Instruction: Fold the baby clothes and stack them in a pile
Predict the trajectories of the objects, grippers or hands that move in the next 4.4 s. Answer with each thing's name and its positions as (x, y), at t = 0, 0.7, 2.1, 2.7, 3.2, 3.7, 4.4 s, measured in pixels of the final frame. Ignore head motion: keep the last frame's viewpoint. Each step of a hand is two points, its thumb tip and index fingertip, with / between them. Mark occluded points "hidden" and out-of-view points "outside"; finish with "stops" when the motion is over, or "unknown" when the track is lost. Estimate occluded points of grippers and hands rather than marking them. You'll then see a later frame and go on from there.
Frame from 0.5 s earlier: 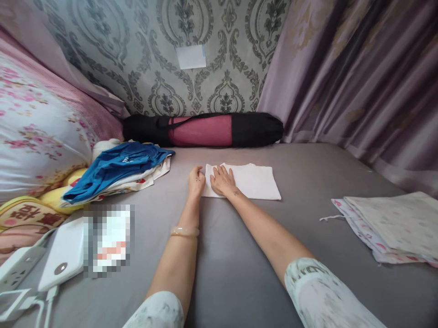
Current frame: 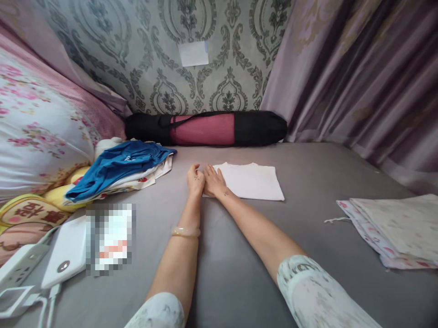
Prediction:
left hand: (197, 171)/(200, 165) (212, 174)/(217, 167) (215, 179)/(220, 173) (215, 179)/(219, 172) (247, 188)/(241, 177) (222, 171)/(224, 168) (216, 166)/(216, 165)
right hand: (204, 180)/(204, 168) (218, 172)/(222, 165) (244, 172)/(250, 166) (256, 174)/(262, 168) (250, 182)/(251, 172) (263, 172)/(257, 169) (267, 170)/(263, 168)

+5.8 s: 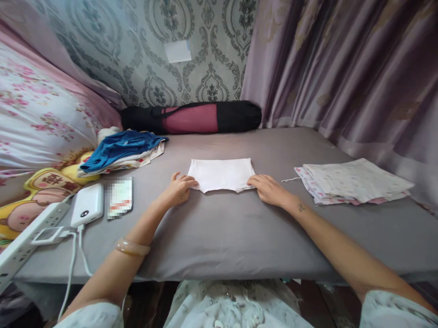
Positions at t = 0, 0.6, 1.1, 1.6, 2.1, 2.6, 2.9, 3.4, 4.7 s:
left hand: (186, 189)/(199, 185) (219, 169)/(221, 165) (214, 168)/(212, 163) (201, 170)/(199, 164) (208, 168)/(204, 162) (209, 169)/(205, 164) (214, 171)/(211, 164) (214, 171)/(211, 164) (190, 165)/(194, 159)
right hand: (260, 187)/(248, 188) (223, 171)/(220, 164) (231, 168)/(232, 162) (241, 169)/(243, 162) (235, 166)/(239, 160) (235, 167)/(239, 161) (231, 169)/(232, 162) (231, 170)/(232, 163) unknown

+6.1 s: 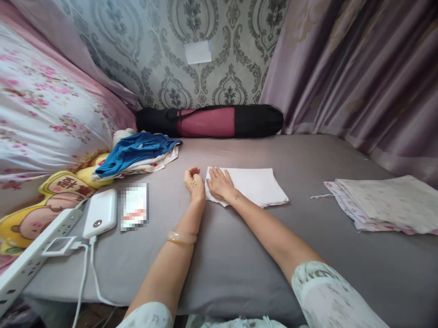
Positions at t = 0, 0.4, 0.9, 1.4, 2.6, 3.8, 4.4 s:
left hand: (196, 176)/(196, 169) (194, 176)/(195, 169) (195, 176)/(196, 169) (211, 177)/(216, 172) (226, 183)/(227, 178) (224, 181)/(224, 178) (207, 180)/(202, 184)
right hand: (207, 179)/(209, 170) (205, 178)/(208, 169) (211, 183)/(215, 173) (226, 182)/(227, 170) (251, 177)/(252, 168) (265, 174)/(264, 169) (273, 179)/(276, 182)

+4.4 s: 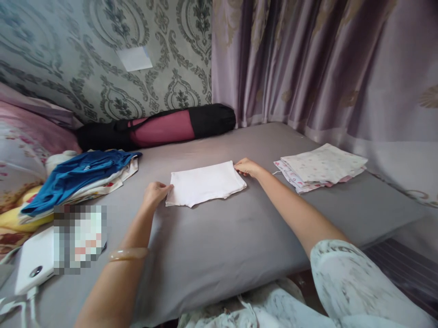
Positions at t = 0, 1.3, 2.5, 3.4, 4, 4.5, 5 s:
white baby shirt: (205, 183) (252, 169) (399, 148) (388, 142) (286, 157) stops
left hand: (172, 186)/(168, 191) (214, 158)/(207, 163) (306, 160)/(298, 167) (304, 173)/(290, 162) (308, 176)/(294, 167) (278, 186)/(276, 177) (212, 182)/(212, 184)
right hand: (233, 169)/(235, 171) (267, 157)/(269, 159) unknown

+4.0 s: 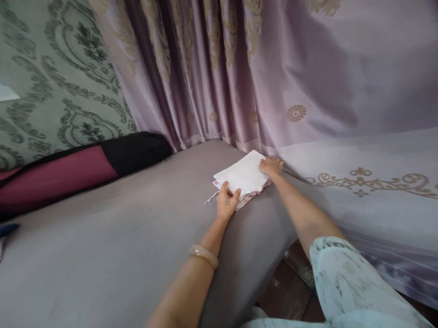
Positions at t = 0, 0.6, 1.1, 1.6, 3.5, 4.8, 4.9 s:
blue Pepsi T-shirt: (5, 231) (5, 231) (5, 231) (5, 231) outside (48, 221) (57, 221)
left hand: (239, 190)/(229, 182) (215, 209)/(214, 199) (135, 234)/(138, 237) (77, 263)/(82, 264) outside outside outside
right hand: (262, 160)/(265, 160) (224, 183)/(221, 174) (224, 183)/(221, 175) (194, 186)/(189, 172) (132, 230)/(131, 230) (131, 196)/(132, 193) (133, 186)/(133, 182)

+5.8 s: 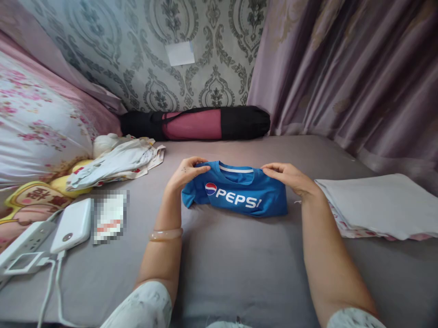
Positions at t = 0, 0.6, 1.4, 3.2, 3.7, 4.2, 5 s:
blue Pepsi T-shirt: (235, 193) (234, 193) (232, 194) (229, 145) (227, 126) (233, 141) (204, 146)
left hand: (212, 167)/(209, 163) (213, 167)/(212, 168) (204, 170)/(204, 171) (177, 75)/(174, 75) (172, 48)/(175, 56) (176, 47)/(180, 61) unknown
right hand: (263, 171)/(259, 171) (262, 170)/(261, 174) (263, 168)/(257, 169) (275, 60)/(276, 73) (291, 32)/(285, 50) (291, 35)/(282, 48) outside/(341, 9)

